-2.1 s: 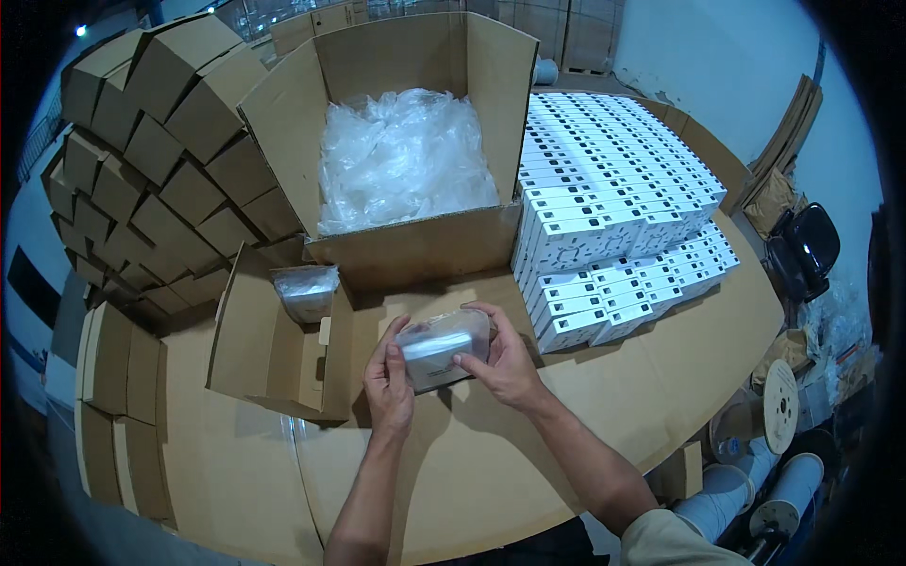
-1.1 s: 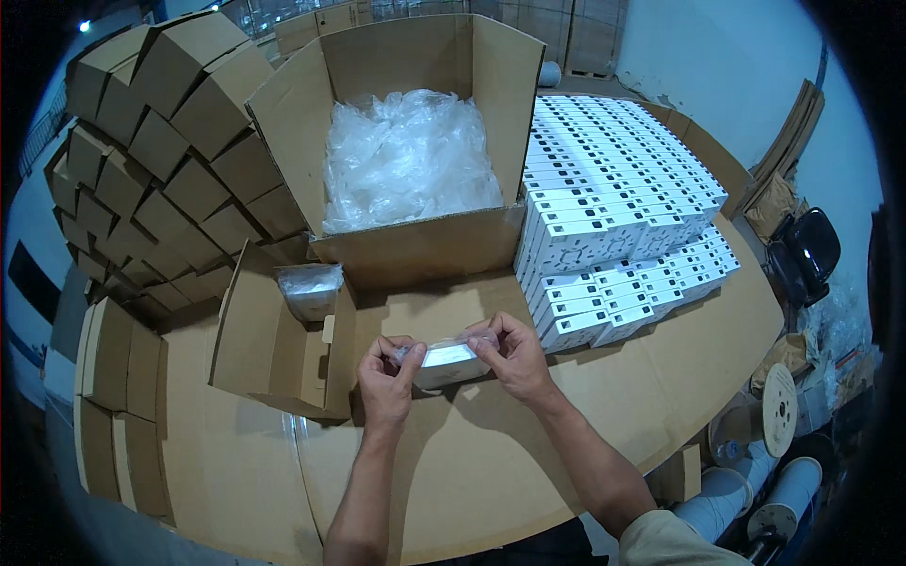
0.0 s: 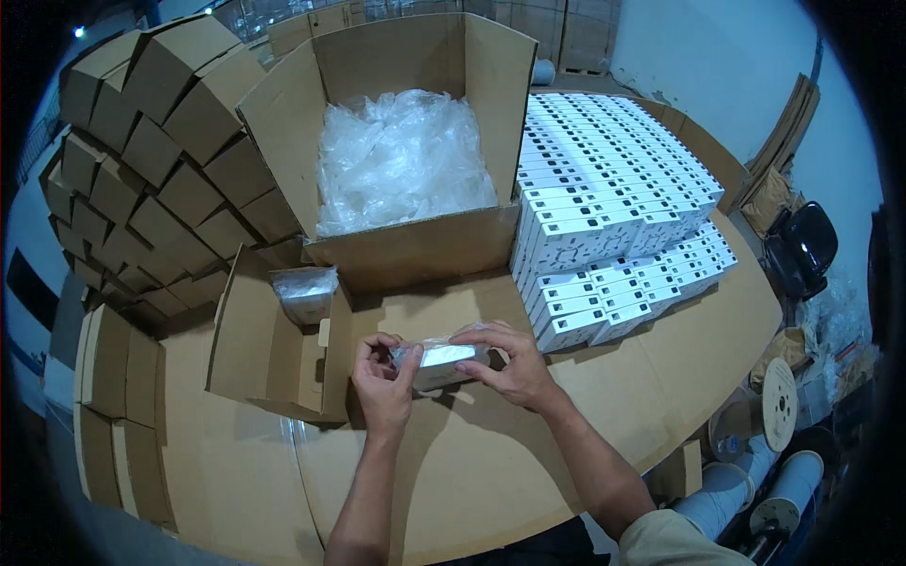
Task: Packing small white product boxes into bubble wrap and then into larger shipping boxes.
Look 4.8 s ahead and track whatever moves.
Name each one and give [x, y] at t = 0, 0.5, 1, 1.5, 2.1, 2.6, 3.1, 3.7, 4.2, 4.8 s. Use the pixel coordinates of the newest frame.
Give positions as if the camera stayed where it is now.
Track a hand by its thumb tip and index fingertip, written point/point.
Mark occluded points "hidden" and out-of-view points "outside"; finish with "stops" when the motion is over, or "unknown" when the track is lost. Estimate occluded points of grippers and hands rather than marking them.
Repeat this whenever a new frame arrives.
white product box in clear plastic bag: [444, 364] [452, 360] [446, 362] [441, 364] [377, 289] [311, 287] [299, 299] [305, 312] stops
left hand: [421, 347]/[400, 345] [451, 379]/[456, 362] [441, 372]/[432, 344] [445, 370]/[430, 346] [444, 450]/[417, 411] [440, 454]/[417, 421] [439, 451]/[417, 418] [438, 450]/[419, 417] [430, 394]/[418, 360] [421, 348]/[414, 320]
right hand: [462, 367]/[458, 343] [464, 368]/[460, 342] [464, 368]/[462, 343] [467, 367]/[460, 343] [415, 297]/[416, 272] [351, 288]/[347, 271] [333, 296]/[313, 280] [325, 303]/[323, 297] [434, 350]/[419, 294] [625, 346]/[631, 309]

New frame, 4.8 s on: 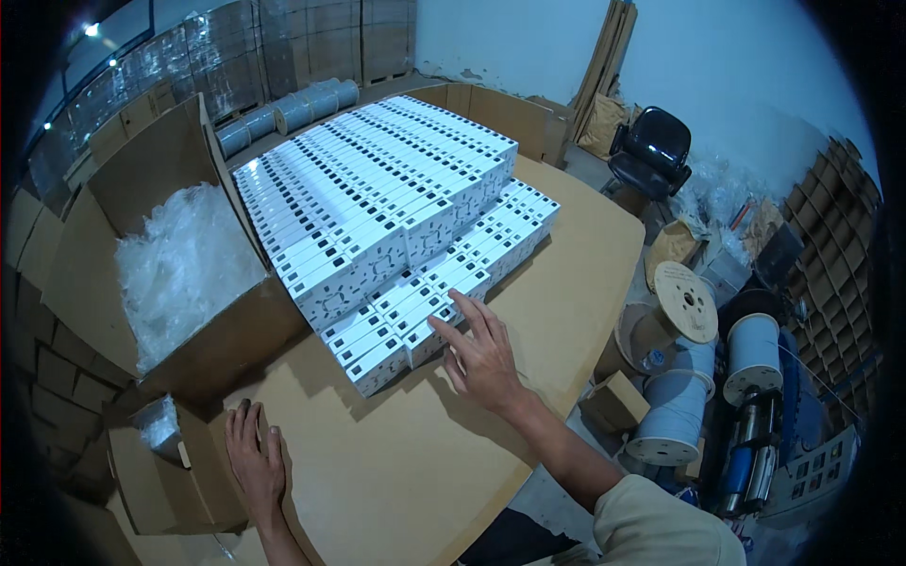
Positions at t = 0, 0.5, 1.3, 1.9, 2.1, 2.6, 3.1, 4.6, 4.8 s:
small white product box with red logo: [442, 340] [442, 360] [268, 450] [232, 412] [239, 417] [243, 430] [231, 438] stops
clear plastic bag: hidden hidden hidden hidden hidden hidden hidden [185, 339] [261, 439]
left hand: [271, 432]/[256, 409] [270, 434]/[257, 412] [258, 438]/[273, 444] [250, 430]/[236, 412] [260, 435]/[245, 418] [269, 442]/[254, 426] [236, 444]/[219, 421] [161, 353]/[156, 347] [237, 452]/[229, 447]
right hand: [454, 352]/[437, 318] [471, 366]/[453, 348] [315, 445]/[287, 429] [295, 408]/[290, 400] [300, 408]/[300, 396] [309, 413]/[302, 394] [322, 395]/[305, 379] [323, 405]/[316, 388] [325, 461]/[309, 422]

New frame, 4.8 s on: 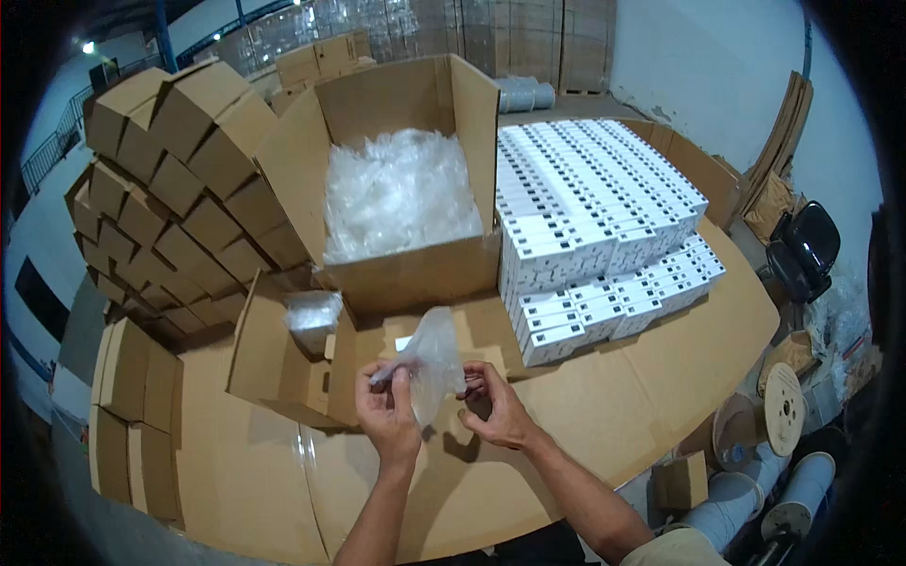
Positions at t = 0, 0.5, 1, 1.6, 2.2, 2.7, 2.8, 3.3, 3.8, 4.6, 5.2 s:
clear plastic bag: [429, 364] [431, 408] [454, 415] [434, 411] [437, 417] [442, 423] [447, 421] [414, 402] [451, 419] [443, 405] [453, 419]
left hand: [399, 366]/[392, 359] [391, 393]/[390, 386] [409, 400]/[407, 392] [405, 392]/[399, 397] [404, 392]/[403, 400] [405, 393]/[409, 405] [408, 394]/[411, 404] [366, 389]/[372, 392] [401, 397]/[400, 395] [377, 391]/[383, 392] [410, 391]/[416, 390]
right hand: [463, 408]/[467, 369] [470, 383]/[467, 386] [476, 376]/[472, 376] [475, 375]/[472, 377] [468, 394]/[466, 385] [468, 395]/[482, 402] [474, 383]/[487, 388] [457, 414]/[457, 408] [467, 391]/[462, 376] [490, 369]/[484, 380] [472, 374]/[464, 372]

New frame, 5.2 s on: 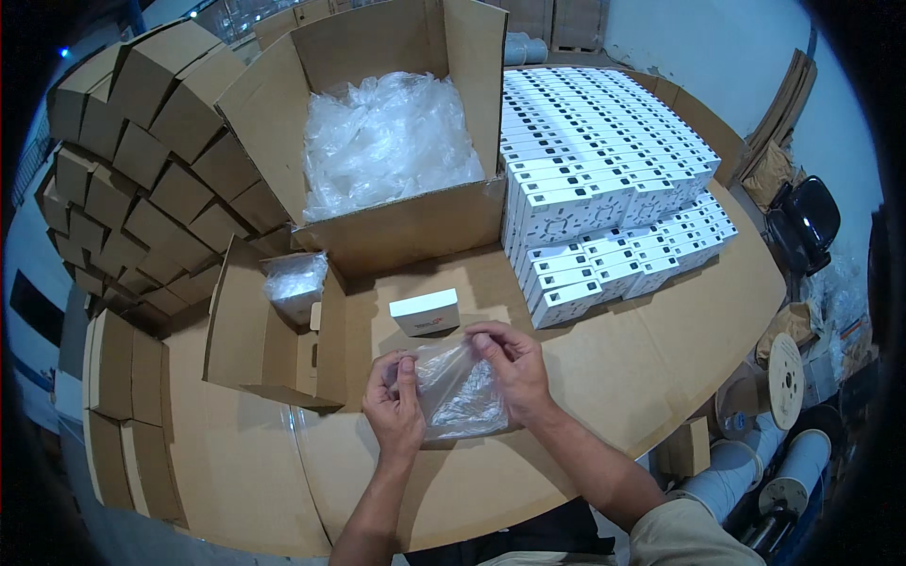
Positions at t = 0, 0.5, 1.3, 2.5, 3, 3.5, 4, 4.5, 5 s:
small white product box with red logo: [425, 313] [425, 313] [425, 313] [425, 313] [425, 313] [425, 313] [430, 310] [443, 279] [441, 305]
clear plastic bag: [456, 389] [441, 387] [455, 389] [439, 384] [435, 378] [444, 367] [437, 366] [436, 372] [435, 374]
left hand: [406, 359]/[413, 357] [384, 358]/[399, 364] [431, 367]/[420, 369] [457, 379]/[423, 360] [463, 390]/[431, 358] [460, 384]/[423, 353] [454, 380]/[421, 354] stops
right hand: [475, 337]/[466, 335] [472, 342]/[470, 356] [474, 348]/[475, 328] [457, 372]/[453, 349] [453, 386]/[441, 362] [482, 314]/[476, 268] [465, 322]/[451, 294] [477, 300]/[490, 278] [479, 304]/[491, 291]

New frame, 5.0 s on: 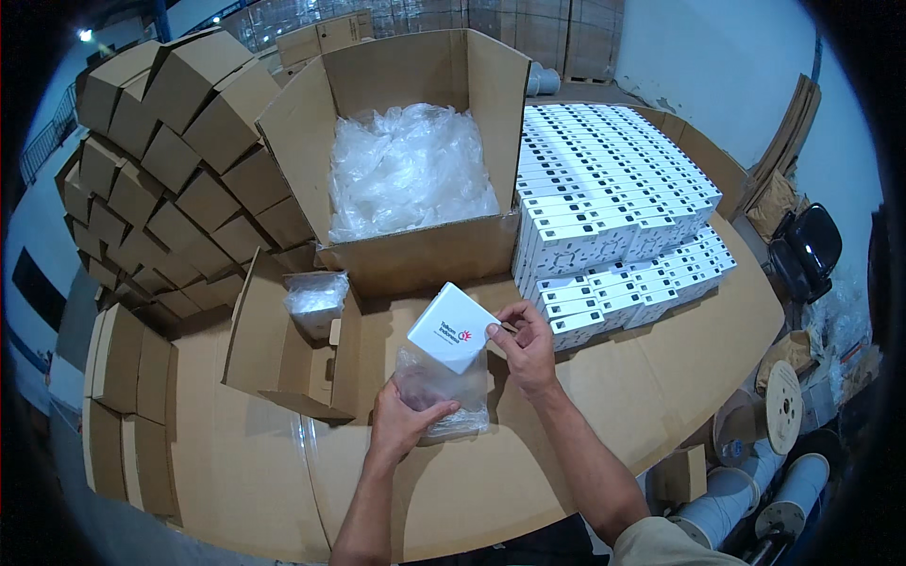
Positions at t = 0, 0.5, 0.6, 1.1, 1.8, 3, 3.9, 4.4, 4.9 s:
small white product box with red logo: [453, 328] [448, 354] [448, 360] [426, 352] [447, 385] [447, 371] [442, 368] [448, 368] [455, 364]
clear plastic bag: [443, 393] [449, 398] [450, 399] [433, 391] [444, 378] [445, 367] [435, 366] [436, 369] [452, 364]
left hand: [457, 405]/[429, 377] [457, 403]/[432, 374] [457, 400]/[435, 373] [411, 366]/[410, 365] [409, 361]/[420, 360] [426, 362]/[433, 360] [418, 353]/[406, 362] [416, 358]/[390, 349] [443, 380]/[445, 362]
right hand: [489, 329]/[500, 318] [480, 339]/[489, 328] [478, 342]/[486, 331] [463, 353]/[461, 339] [463, 348]/[451, 347] [463, 364]/[456, 356] [463, 374]/[449, 360] [456, 374]/[453, 353] [461, 372]/[453, 352]

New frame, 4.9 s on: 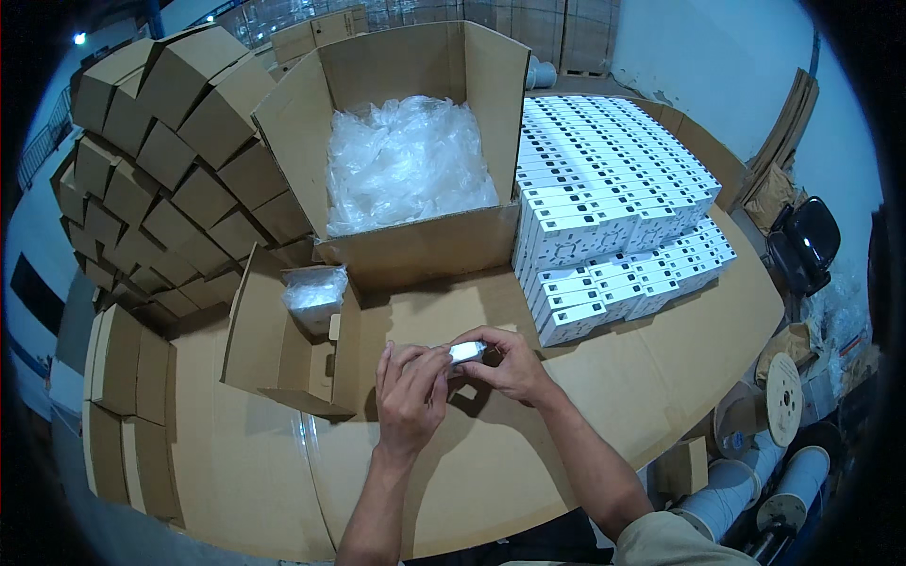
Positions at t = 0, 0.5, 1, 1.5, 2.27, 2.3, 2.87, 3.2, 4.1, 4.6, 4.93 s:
small white product box with red logo: [456, 358] [446, 359] [439, 351] [363, 276] [310, 297] [309, 297] [308, 315] [316, 314] stops
clear plastic bag: [453, 358] [444, 359] [435, 351] [360, 274] [308, 295] [306, 295] [305, 313] [313, 309] stops
left hand: [445, 374]/[446, 356] [442, 365]/[428, 342] [441, 384]/[406, 354] [447, 476]/[412, 439] [441, 473]/[412, 440] [441, 472]/[413, 439] [441, 471]/[413, 439] [442, 471]/[415, 439] [429, 365]/[421, 332] [430, 358]/[416, 327] [427, 356]/[413, 326]
right hand: [462, 367]/[454, 346] [466, 362]/[461, 336] [466, 349]/[463, 336] [402, 283]/[399, 264] [350, 295]/[332, 274] [350, 297]/[329, 275] [336, 316]/[315, 302] [335, 330]/[328, 308] [556, 409]/[541, 369] [712, 311]/[711, 286] [712, 295]/[722, 256]

